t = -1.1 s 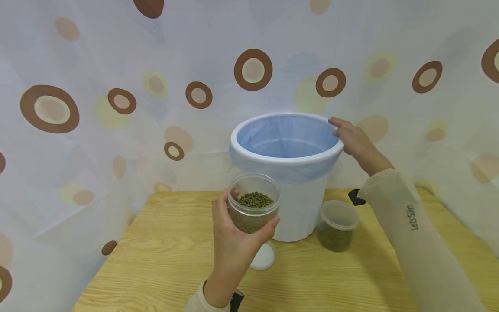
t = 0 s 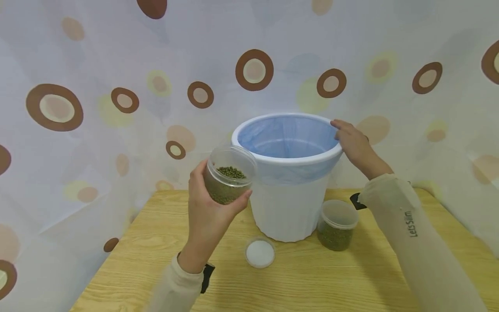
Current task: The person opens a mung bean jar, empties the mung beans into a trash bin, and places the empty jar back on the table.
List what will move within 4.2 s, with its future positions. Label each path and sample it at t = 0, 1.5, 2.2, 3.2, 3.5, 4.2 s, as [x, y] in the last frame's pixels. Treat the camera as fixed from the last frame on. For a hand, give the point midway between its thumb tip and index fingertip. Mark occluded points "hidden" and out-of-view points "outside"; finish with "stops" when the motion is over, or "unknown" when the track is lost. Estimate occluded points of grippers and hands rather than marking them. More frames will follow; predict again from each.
clear plastic mung bean jar: [229, 176] [240, 116] [254, 114] [259, 112] stops
left hand: [237, 176] [246, 119] [260, 116] [265, 115] stops

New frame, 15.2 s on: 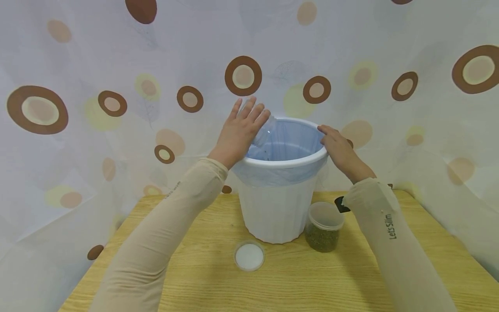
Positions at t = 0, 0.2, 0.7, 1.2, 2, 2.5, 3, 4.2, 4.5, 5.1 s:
clear plastic mung bean jar: [257, 124] [258, 124] [258, 124] [259, 114] [252, 123] [247, 119] [246, 119] [244, 115] [241, 112] [241, 117]
left hand: [262, 123] [263, 123] [263, 122] [263, 114] [256, 115] [254, 113] [252, 117] [250, 117] [245, 116] [244, 120]

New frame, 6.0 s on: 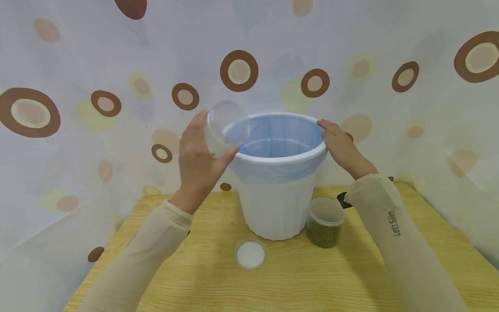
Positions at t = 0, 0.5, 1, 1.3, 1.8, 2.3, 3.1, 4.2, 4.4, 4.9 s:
clear plastic mung bean jar: [225, 128] [210, 136] [204, 146] [204, 152] [203, 159] [207, 166] [212, 175] [213, 183] [214, 185] [217, 197]
left hand: [230, 131] [217, 137] [214, 148] [215, 153] [215, 160] [218, 168] [220, 176] [222, 183] [222, 185] [223, 196]
right hand: [324, 126] [325, 124] [327, 124] [329, 124] [332, 129] [334, 138] [335, 150] [333, 161] [333, 164] [333, 166]

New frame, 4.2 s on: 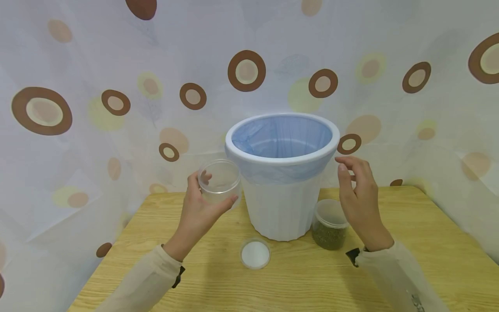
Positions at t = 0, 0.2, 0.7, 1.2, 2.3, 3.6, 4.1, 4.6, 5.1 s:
clear plastic mung bean jar: [219, 183] [220, 185] [223, 197] [224, 206] [227, 217] [234, 225] stops
left hand: [228, 183] [228, 185] [229, 196] [232, 203] [232, 212] [237, 221] [237, 223] [236, 220] [231, 207]
right hand: [341, 163] [341, 165] [340, 168] [338, 168] [337, 173] [341, 178] [341, 177] [342, 177] [346, 175]

